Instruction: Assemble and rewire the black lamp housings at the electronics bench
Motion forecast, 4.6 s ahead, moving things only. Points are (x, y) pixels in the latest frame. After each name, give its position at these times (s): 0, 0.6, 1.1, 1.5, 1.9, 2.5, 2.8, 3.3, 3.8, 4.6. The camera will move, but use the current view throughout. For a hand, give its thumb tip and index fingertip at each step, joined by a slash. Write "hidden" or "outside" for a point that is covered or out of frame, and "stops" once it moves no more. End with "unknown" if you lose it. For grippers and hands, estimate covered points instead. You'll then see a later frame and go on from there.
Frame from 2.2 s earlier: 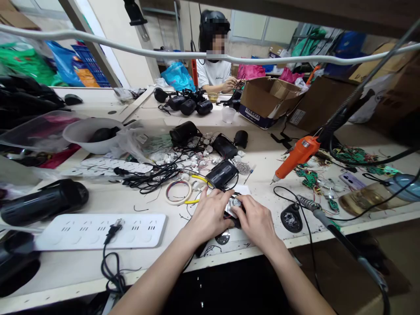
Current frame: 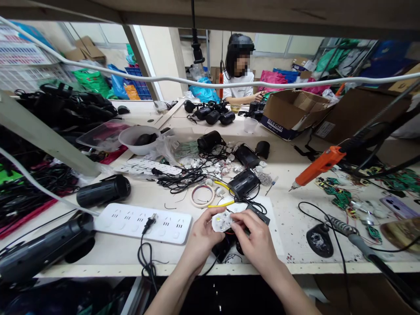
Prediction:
round white LED module: (221, 222) (223, 222) (224, 221) (226, 221) (229, 220) (233, 219) (236, 219) (237, 219) (235, 214) (236, 214)
black lamp housing half with cord: (222, 248) (223, 248) (224, 248) (225, 248) (226, 248) (229, 244) (231, 245) (235, 245) (232, 241) (229, 242)
left hand: (228, 235)/(225, 210) (226, 236)/(226, 210) (231, 234)/(227, 210) (234, 231)/(229, 208) (236, 229)/(231, 208) (238, 224)/(234, 207) (240, 225)/(234, 206) (242, 224)/(238, 205) (238, 224)/(236, 202) (241, 228)/(234, 198)
right hand: (236, 221)/(229, 219) (238, 221)/(230, 219) (235, 222)/(232, 219) (234, 220)/(235, 219) (238, 220)/(236, 215) (239, 219)/(237, 213) (243, 218)/(241, 212) (244, 219)/(241, 212) (247, 219)/(240, 206) (253, 215)/(241, 206)

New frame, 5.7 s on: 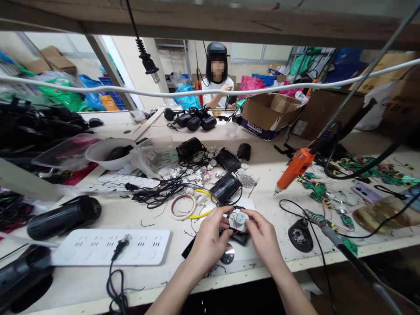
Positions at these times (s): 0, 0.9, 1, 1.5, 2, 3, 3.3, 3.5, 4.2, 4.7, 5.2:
round white LED module: (238, 220) (237, 224) (236, 224) (234, 222) (232, 224) (230, 227) (231, 226) (231, 227) (231, 226) (225, 226) (224, 228)
orange electric screwdriver: (295, 169) (295, 169) (295, 169) (295, 169) (295, 169) (293, 165) (276, 169) (266, 184) (247, 190) (229, 188) (223, 189)
black lamp housing half with cord: (191, 247) (191, 247) (191, 247) (198, 246) (206, 246) (188, 239) stops
left hand: (227, 230)/(233, 209) (226, 234)/(234, 217) (226, 234)/(233, 214) (218, 232)/(226, 218) (203, 220)/(216, 212) (225, 236)/(230, 214) (229, 235)/(233, 220) (226, 236)/(233, 222) (224, 237)/(227, 238) (227, 235)/(227, 234) (227, 235)/(228, 233)
right hand: (247, 219)/(239, 212) (240, 228)/(237, 213) (239, 226)/(236, 215) (238, 223)/(233, 222) (235, 225)/(229, 217) (277, 176)/(303, 168) (260, 177)/(278, 164) (254, 191)/(260, 180) (278, 193)/(236, 181) (257, 192)/(222, 185) (251, 194)/(219, 186)

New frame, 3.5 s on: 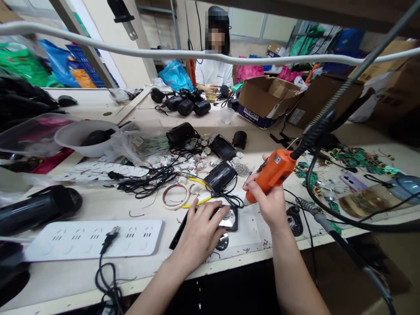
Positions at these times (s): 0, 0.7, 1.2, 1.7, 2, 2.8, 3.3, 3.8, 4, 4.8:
orange electric screwdriver: (271, 174) (254, 182) (235, 182) (228, 183) (224, 185) (217, 185) (233, 187) (253, 189) (252, 190) (247, 185)
left hand: (221, 225)/(229, 211) (219, 226)/(222, 226) (222, 224)/(222, 223) (222, 224)/(223, 222) (217, 226)/(222, 222) (220, 226)/(223, 221) (220, 225)/(220, 218) (228, 226)/(233, 217) (227, 226)/(233, 218) (231, 223)/(229, 216)
right hand: (253, 181)/(259, 169) (282, 184)/(234, 171) (260, 184)/(219, 175) (252, 185)/(215, 175) (245, 189)/(211, 188) (238, 186)/(208, 193) (259, 188)/(215, 183) (276, 191)/(233, 181) (275, 192)/(232, 181) (269, 184)/(228, 181)

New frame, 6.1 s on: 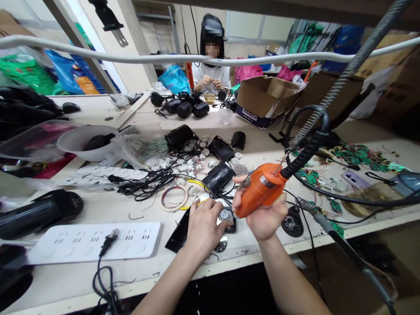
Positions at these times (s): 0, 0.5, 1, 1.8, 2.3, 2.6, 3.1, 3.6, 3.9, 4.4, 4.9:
orange electric screwdriver: (261, 188) (243, 185) (230, 184) (224, 187) (230, 184) (229, 184) (222, 181) (215, 176) (224, 177) (248, 182) (242, 183)
left hand: (228, 218)/(223, 214) (221, 218)/(223, 211) (218, 218)/(220, 209) (219, 217)/(221, 211) (218, 218)/(221, 210) (218, 217)/(221, 205) (219, 217)/(219, 206) (220, 217)/(218, 205) (223, 216)/(219, 207) (227, 217)/(221, 206) (227, 216)/(221, 207)
right hand: (287, 191)/(237, 181) (270, 185)/(219, 183) (254, 185)/(210, 190) (240, 190)/(205, 192) (253, 184)/(212, 189) (253, 184)/(210, 190) (243, 175)/(205, 183) (235, 169)/(201, 184) (249, 168)/(205, 179) (276, 181)/(227, 185) (267, 181)/(223, 185)

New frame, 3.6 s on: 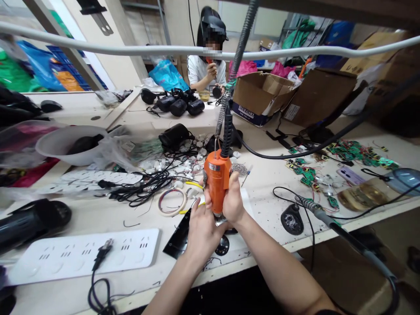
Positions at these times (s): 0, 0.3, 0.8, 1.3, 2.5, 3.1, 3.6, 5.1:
round white LED module: hidden (222, 219) (225, 218) (224, 218) (224, 219) (226, 217) (226, 214) (181, 216)
orange electric screwdriver: (217, 179) (231, 183) hidden hidden (242, 184) (275, 188) (269, 193) (287, 183)
black lamp housing half with cord: (179, 238) (179, 238) (179, 238) (179, 238) (179, 238) (179, 238) (179, 238) (189, 243)
left hand: (221, 219)/(219, 207) (224, 218)/(220, 209) (229, 219)/(222, 208) (228, 218)/(221, 209) (227, 219)/(221, 210) (227, 221)/(226, 212) (226, 218)/(224, 214) (179, 217)/(178, 201)
right hand: (239, 172)/(201, 188) (255, 171)/(207, 184) (285, 185)/(231, 189) (274, 186)/(226, 189) (255, 174)/(219, 191) (280, 185)/(232, 183) (270, 184)/(225, 189) (304, 180)/(273, 176)

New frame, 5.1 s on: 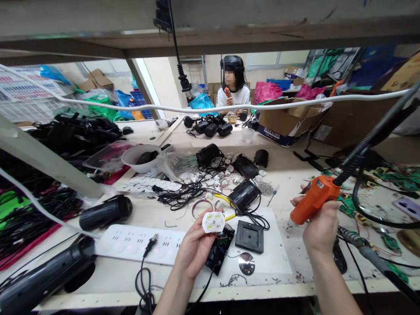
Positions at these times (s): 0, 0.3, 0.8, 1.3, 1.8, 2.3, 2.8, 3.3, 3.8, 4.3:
round white LED module: (213, 222) (214, 224) (218, 227) (221, 227) (221, 228) (221, 229) (223, 228) (227, 228) (251, 229) (240, 223)
orange electric screwdriver: (314, 199) (308, 194) (313, 178) (313, 178) (313, 178) (313, 178) (313, 178) (313, 178) (338, 188) (320, 195)
black lamp housing half with cord: (220, 249) (219, 249) (220, 253) (219, 254) (220, 254) (220, 255) (220, 256) (221, 256) (212, 242) (224, 256)
left hand: (211, 223)/(211, 209) (211, 224)/(211, 211) (216, 227)/(216, 213) (217, 226)/(218, 213) (217, 228)/(219, 214) (219, 229)/(221, 215) (221, 228)/(222, 215) (226, 226)/(226, 214) (254, 227)/(254, 221) (241, 221)/(240, 210)
right hand: (337, 202)/(302, 196) (317, 200)/(313, 194) (225, 237)/(224, 216) (224, 233)/(223, 219) (225, 234)/(224, 220) (224, 234)/(224, 221) (228, 235)/(228, 221) (249, 229)/(249, 217) (308, 187)/(323, 183) (286, 199)/(291, 196)

